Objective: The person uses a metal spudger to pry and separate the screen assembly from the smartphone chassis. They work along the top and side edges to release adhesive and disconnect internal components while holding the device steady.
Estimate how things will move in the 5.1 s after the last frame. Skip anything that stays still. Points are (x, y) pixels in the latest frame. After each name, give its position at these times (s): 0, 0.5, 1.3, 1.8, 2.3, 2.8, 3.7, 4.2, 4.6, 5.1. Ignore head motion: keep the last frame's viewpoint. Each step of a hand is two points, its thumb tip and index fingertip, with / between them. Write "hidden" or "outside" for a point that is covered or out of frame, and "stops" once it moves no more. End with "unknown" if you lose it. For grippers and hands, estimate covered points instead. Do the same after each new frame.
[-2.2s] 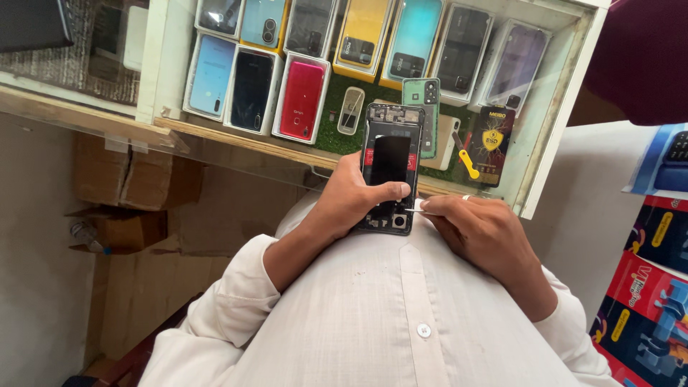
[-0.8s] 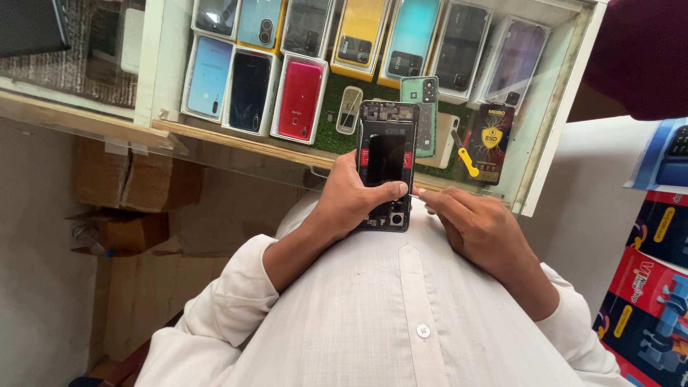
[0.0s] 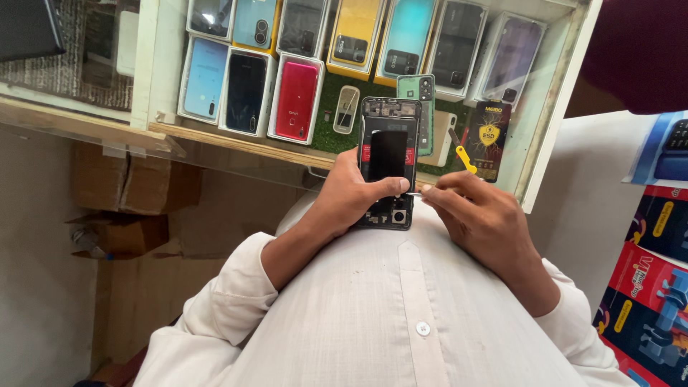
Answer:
opened black smartphone: (387, 162) (385, 162) (385, 152) (390, 149) (393, 154) (392, 152) (377, 149) (369, 150) (368, 147) (373, 143)
thin metal spudger tool: (423, 195) (435, 192) (429, 176) (434, 169) (445, 196) (446, 194) (434, 189) (427, 189) (430, 184) (439, 183)
left hand: (407, 185)/(401, 164) (397, 176)/(404, 163) (405, 173)/(398, 151) (409, 167)/(405, 147) (410, 171)/(409, 156) (410, 172)/(406, 153) (411, 175)/(406, 152) (406, 177)/(402, 160) (407, 171)/(401, 153) (412, 168)/(407, 150)
right hand: (426, 201)/(427, 193) (435, 194)/(437, 180) (418, 184)/(426, 189) (424, 171)/(430, 182) (445, 198)/(451, 193) (447, 196)/(451, 186) (433, 194)/(434, 185) (426, 193)/(431, 188) (428, 187)/(432, 178) (428, 178)/(440, 178)

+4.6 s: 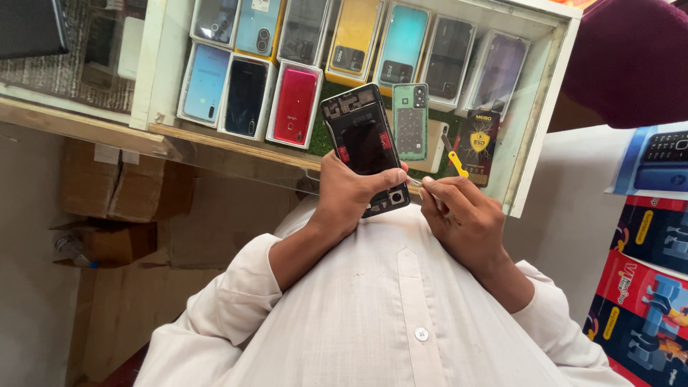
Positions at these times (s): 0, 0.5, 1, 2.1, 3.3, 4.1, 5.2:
opened black smartphone: (365, 149) (370, 145) (375, 147) (367, 145) (370, 146) (381, 138) (370, 149)
thin metal spudger tool: (425, 186) (433, 185) (426, 185) (424, 174) (429, 174) (420, 175) (405, 165)
left hand: (402, 172)/(396, 155) (407, 170)/(403, 153) (406, 173)/(403, 152) (392, 164)/(394, 146) (394, 163)/(392, 143) (401, 162)/(394, 140) (390, 165)/(385, 144)
right hand: (423, 189)/(427, 180) (422, 181)/(434, 181) (428, 182)/(430, 180) (431, 180)/(427, 166) (435, 178)/(434, 167) (412, 171)/(418, 167) (401, 170)/(409, 168)

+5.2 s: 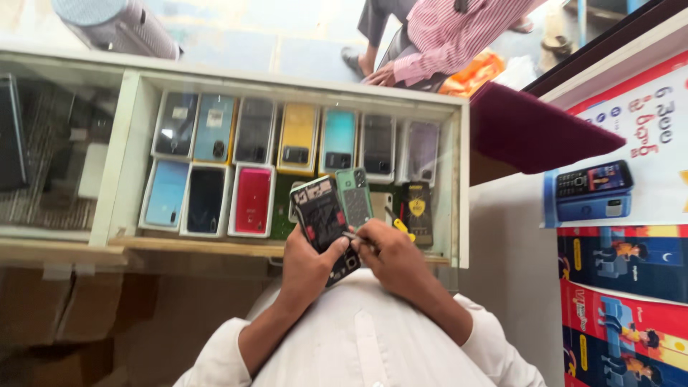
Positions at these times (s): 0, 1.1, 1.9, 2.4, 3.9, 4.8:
opened black smartphone: (325, 229) (329, 229) (335, 231) (335, 231) (335, 238) (339, 238)
thin metal spudger tool: (359, 238) (395, 240) (385, 248) (378, 254) (375, 257) (375, 270)
left hand: (345, 240)/(337, 222) (349, 243)/(348, 223) (349, 242)/(354, 224) (350, 243)/(355, 228) (351, 250)/(352, 232) (365, 254)/(358, 237)
right hand: (356, 242)/(362, 240) (391, 236)/(404, 245) (398, 261)/(391, 248) (388, 261)/(380, 251) (389, 267)/(374, 253) (388, 274)/(373, 263)

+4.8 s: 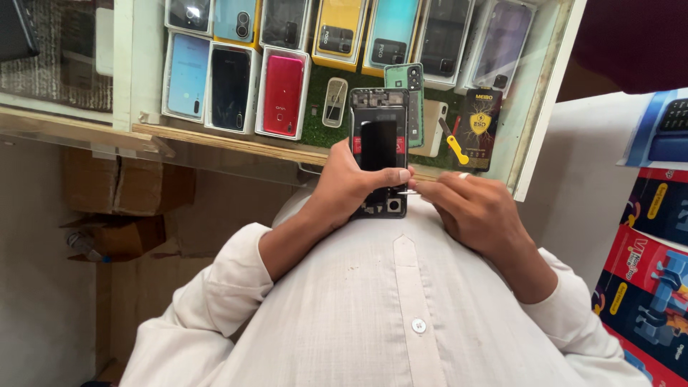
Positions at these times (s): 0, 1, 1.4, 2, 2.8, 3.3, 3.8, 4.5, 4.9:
thin metal spudger tool: (415, 192) (424, 180) (426, 182) (417, 179) stops
left hand: (408, 174)/(401, 153) (393, 164)/(396, 150) stops
right hand: (429, 198)/(414, 185) (430, 189)/(418, 172) (440, 189)/(419, 173) (439, 191)/(419, 172) (438, 193)/(416, 176) (437, 191)/(417, 180) (442, 192)/(420, 183) (427, 183)/(426, 180) (428, 180)/(415, 171)

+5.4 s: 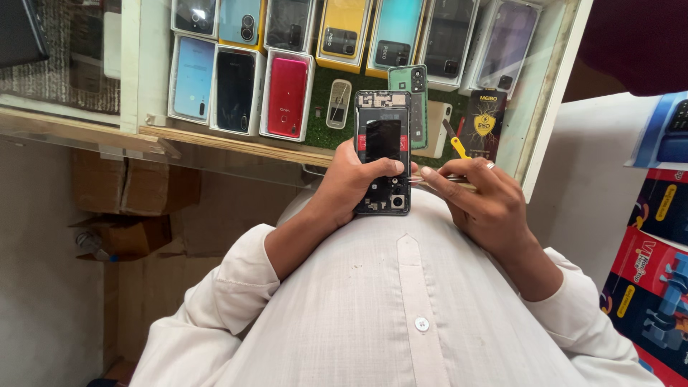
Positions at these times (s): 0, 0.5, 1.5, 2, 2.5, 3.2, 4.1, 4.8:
thin metal spudger tool: (439, 180) (436, 183) (420, 183) (420, 181) (425, 184) (448, 184) (437, 175) (439, 174)
left hand: (396, 167)/(403, 151) (396, 168)/(401, 155) (389, 167)/(395, 155) (396, 171)/(400, 153) (403, 177)/(402, 156) (409, 177)/(398, 146) (399, 169)/(397, 140) (394, 165)/(402, 142)
right hand: (435, 182)/(419, 168) (436, 184)/(412, 174) (435, 189)/(409, 177) (441, 185)/(421, 176) (432, 190)/(424, 176) (435, 190)/(445, 178) (444, 179)/(448, 171) (447, 176)/(439, 160)

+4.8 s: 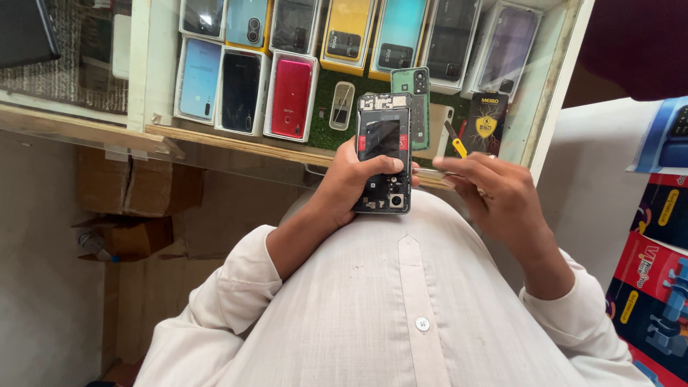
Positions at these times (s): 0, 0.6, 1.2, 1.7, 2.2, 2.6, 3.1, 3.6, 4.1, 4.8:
opened black smartphone: (383, 152) (381, 151) (381, 156) (383, 154) (382, 152) (384, 153) (386, 158) (386, 166) (384, 169) (386, 161)
thin metal spudger tool: (441, 174) (441, 179) (425, 183) (433, 188) (439, 162) (433, 160) (438, 166) (433, 172) (430, 169) (429, 158)
left hand: (396, 165)/(404, 143) (394, 165)/(401, 147) (400, 175)/(398, 143) (400, 173)/(402, 144) (397, 169)/(397, 144) (404, 170)/(394, 138) (398, 172)/(402, 151) (399, 182)/(400, 158) (399, 185)/(398, 156) (398, 177)/(399, 152)
right hand: (449, 177)/(440, 160) (442, 186)/(430, 173) (433, 196)/(425, 181) (446, 187)/(440, 187) (418, 174)/(428, 180) (412, 182)/(430, 179) (419, 190)/(435, 185) (420, 189)/(436, 190) (417, 188)/(430, 191) (417, 179)/(430, 182)

